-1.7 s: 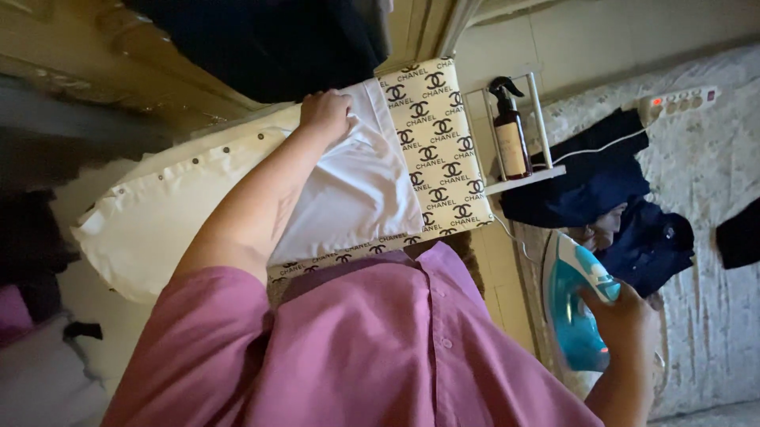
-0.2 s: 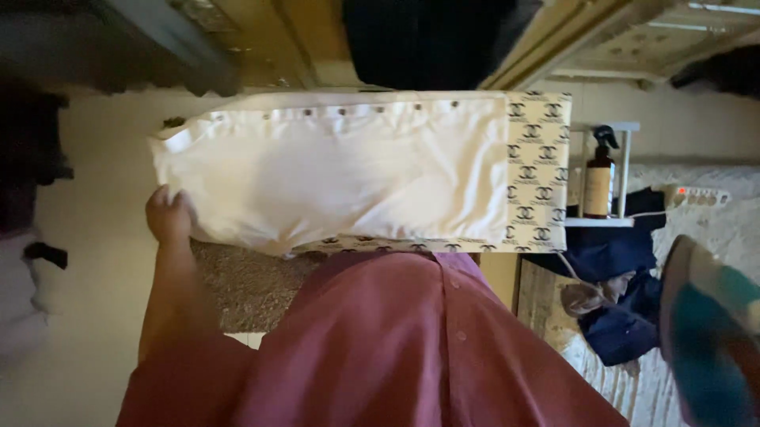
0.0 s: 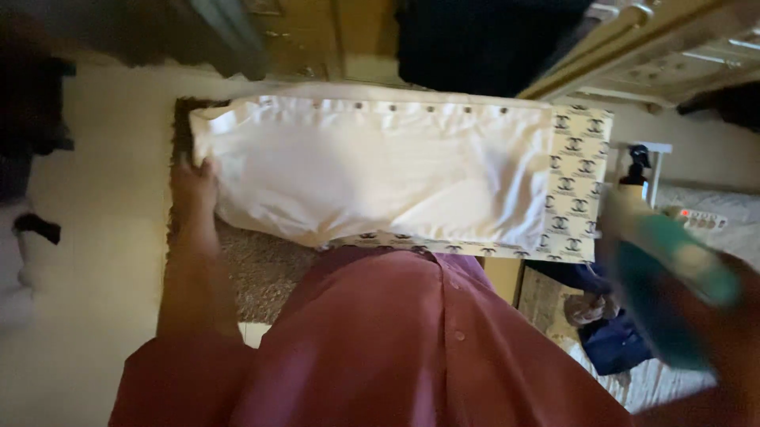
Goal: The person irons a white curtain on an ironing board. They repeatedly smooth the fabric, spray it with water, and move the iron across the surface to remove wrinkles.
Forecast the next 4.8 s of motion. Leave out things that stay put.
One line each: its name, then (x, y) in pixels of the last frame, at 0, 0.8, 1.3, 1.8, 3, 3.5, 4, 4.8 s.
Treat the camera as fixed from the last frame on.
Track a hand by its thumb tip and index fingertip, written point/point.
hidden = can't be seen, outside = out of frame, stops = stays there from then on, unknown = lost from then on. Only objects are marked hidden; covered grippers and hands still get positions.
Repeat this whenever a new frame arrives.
teal and white steam iron: hidden (365, 155) (323, 136) (314, 133) (310, 171) (319, 193) (459, 171) (418, 202)
white buttoned garment: (374, 170) (385, 164) (384, 166) (383, 166) (376, 161) stops
left hand: (206, 158)/(190, 154) (217, 154)/(220, 159) (215, 155)/(224, 154) (213, 149)/(224, 157) (211, 145)/(226, 153) (223, 151)/(227, 151) (214, 152)/(218, 146) (204, 143)/(214, 141)

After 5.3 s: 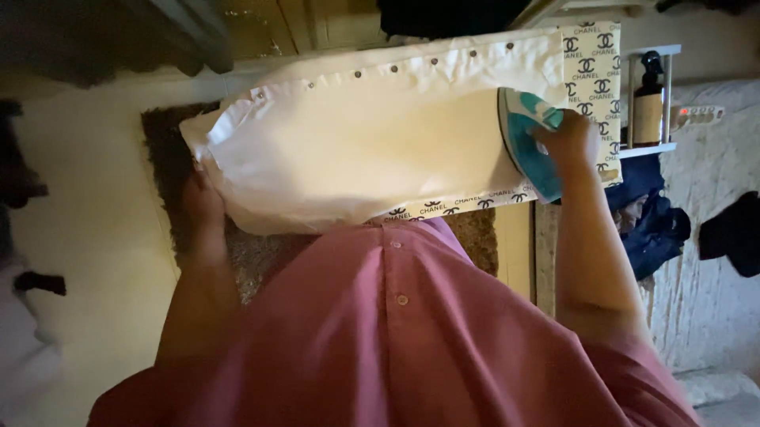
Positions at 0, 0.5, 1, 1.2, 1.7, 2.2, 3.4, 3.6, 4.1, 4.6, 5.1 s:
teal and white steam iron: (532, 140) (485, 118) (475, 107) (478, 106) (471, 106) (487, 108) (527, 101) (554, 121) (563, 110) (571, 102) (586, 109)
white buttoned garment: (380, 134) (381, 141) (382, 145) (381, 141) (384, 142) (384, 145) (376, 137) (373, 144) stops
left hand: (200, 163)/(207, 162) (204, 168)/(212, 173) (213, 176)/(213, 172) (200, 171)/(208, 172) (211, 169)/(212, 163) (209, 171)/(206, 169) (203, 160)/(192, 170) (196, 160)/(191, 170) (196, 157)/(197, 171) (199, 164)/(203, 173) (195, 168)/(207, 186)
right hand: (528, 131)/(547, 121) (478, 117)/(500, 107) (476, 97)/(496, 97) (478, 94)/(500, 95) (473, 94)/(494, 95) (490, 94)/(510, 94) (529, 90)/(547, 88) (554, 108)/(572, 109) (565, 97)/(584, 96) (571, 85)/(591, 89) (589, 96)/(611, 101)

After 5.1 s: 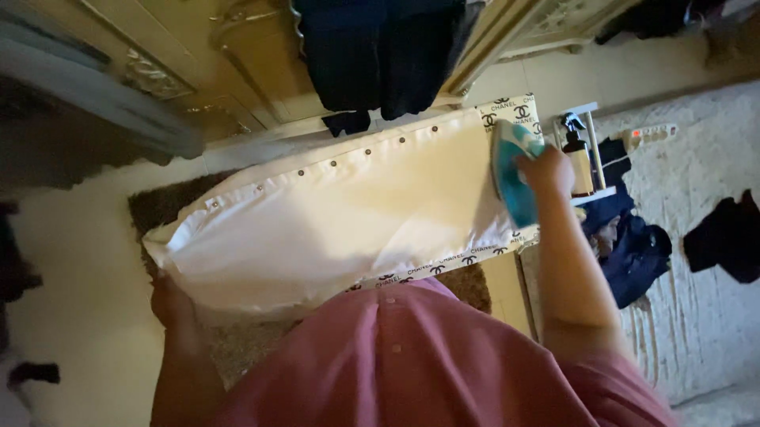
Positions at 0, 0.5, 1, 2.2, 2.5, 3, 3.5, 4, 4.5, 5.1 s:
teal and white steam iron: (518, 170) (647, 304) (375, 244) (363, 179) (331, 186) (364, 184) (323, 218) (370, 247) (294, 251) (397, 180)
left hand: (158, 270)/(174, 281) (153, 274)/(157, 275) (179, 271)/(182, 267) (169, 265)/(187, 276) (172, 267)/(186, 278) (173, 267)/(183, 267) (173, 270)/(179, 266) (182, 269)/(185, 266) (176, 265)/(182, 261) (170, 272)/(176, 267)
right hand: (517, 159)/(540, 160) (655, 291)/(686, 287) (365, 259)/(380, 233) (361, 185)/(360, 160) (332, 193)/(327, 169) (358, 190)/(359, 163) (319, 233)/(321, 211) (374, 261)/(362, 242) (290, 266)/(286, 250) (392, 183)/(397, 158)

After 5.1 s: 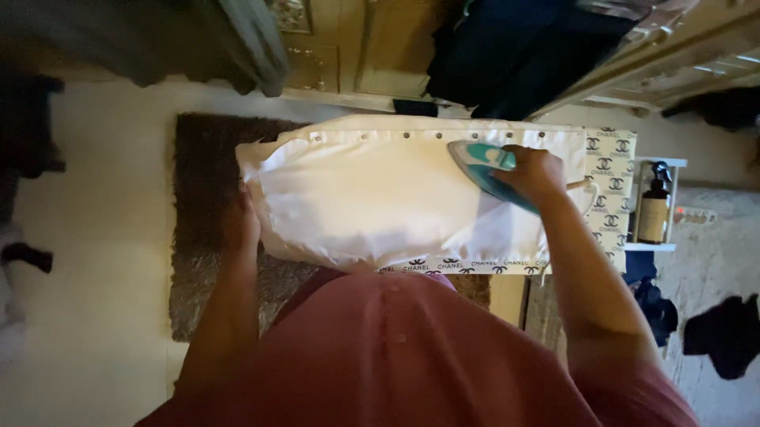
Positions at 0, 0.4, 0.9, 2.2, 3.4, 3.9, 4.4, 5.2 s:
teal and white steam iron: (496, 172) (340, 174) (320, 193) (440, 206) (581, 188) (501, 232) (475, 222) (436, 217)
white buttoned garment: (410, 196) (424, 199) (427, 196) (409, 193) (405, 182) (422, 178) stops
left hand: (244, 188)/(246, 186) (251, 192)/(251, 188) (255, 188)/(257, 190) (256, 186)/(250, 183) (252, 180)/(244, 186) (270, 183)/(263, 193) (252, 178)/(248, 185) (272, 236)/(272, 235)
right hand: (492, 173)/(503, 152) (332, 185)/(339, 171) (310, 206)/(311, 185) (431, 206)/(446, 189) (584, 177)/(599, 184) (492, 241)/(503, 227) (465, 243)/(465, 223) (425, 232)/(425, 213)

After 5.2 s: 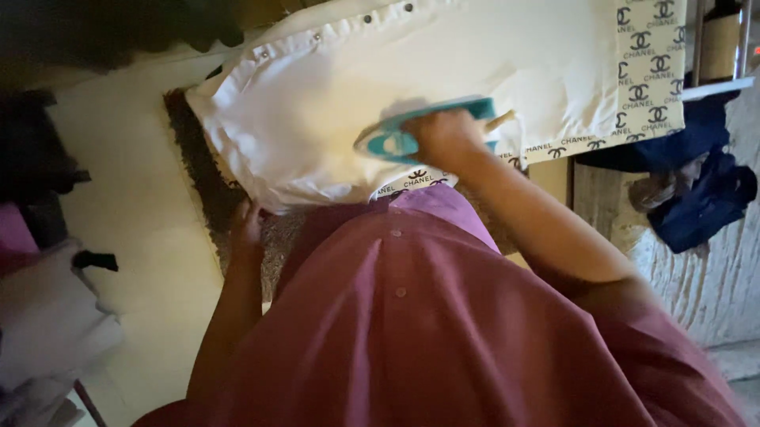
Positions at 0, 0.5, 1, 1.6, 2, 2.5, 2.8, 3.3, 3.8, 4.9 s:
teal and white steam iron: (423, 133) (398, 147) (408, 150) (321, 152) (411, 89) (418, 103) (479, 83) (539, 79) (583, 52) (590, 114)
white buttoned garment: (410, 95) (405, 97) (409, 93) (409, 92) (411, 101) (405, 100) (407, 101) (404, 108) (392, 104) (383, 101)
left hand: (260, 199)/(264, 197) (252, 189)/(259, 189) (245, 184)/(243, 188) (238, 160)/(231, 158) (239, 167)/(230, 162) (244, 164)/(230, 160) (239, 162)/(236, 161) (236, 161)/(238, 163) (233, 171)/(232, 166) (220, 163)/(214, 164)
right hand: (414, 154)/(409, 132) (393, 167)/(387, 146) (404, 167)/(399, 145) (311, 162)/(316, 149) (402, 75)/(423, 65) (415, 97)/(435, 83) (478, 72)/(501, 61) (539, 70)/(560, 66) (588, 42)/(611, 40) (598, 107)/(618, 102)

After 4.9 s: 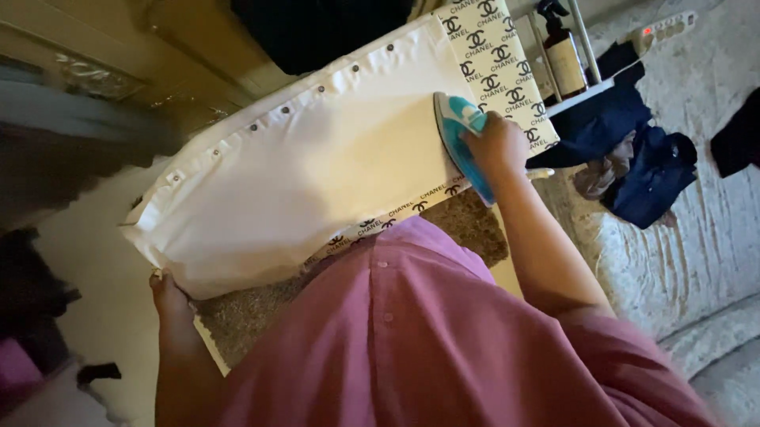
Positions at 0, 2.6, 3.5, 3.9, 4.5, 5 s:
teal and white steam iron: (465, 142) hidden (232, 237) (227, 221) (339, 192) (454, 128)
white buttoned garment: (306, 166) (316, 181) (316, 166) stops
left hand: (162, 264)/(159, 265) (163, 266)/(138, 250) (175, 261)/(183, 258) (179, 267)/(187, 260) (180, 256)/(158, 256) (185, 256)/(177, 256)

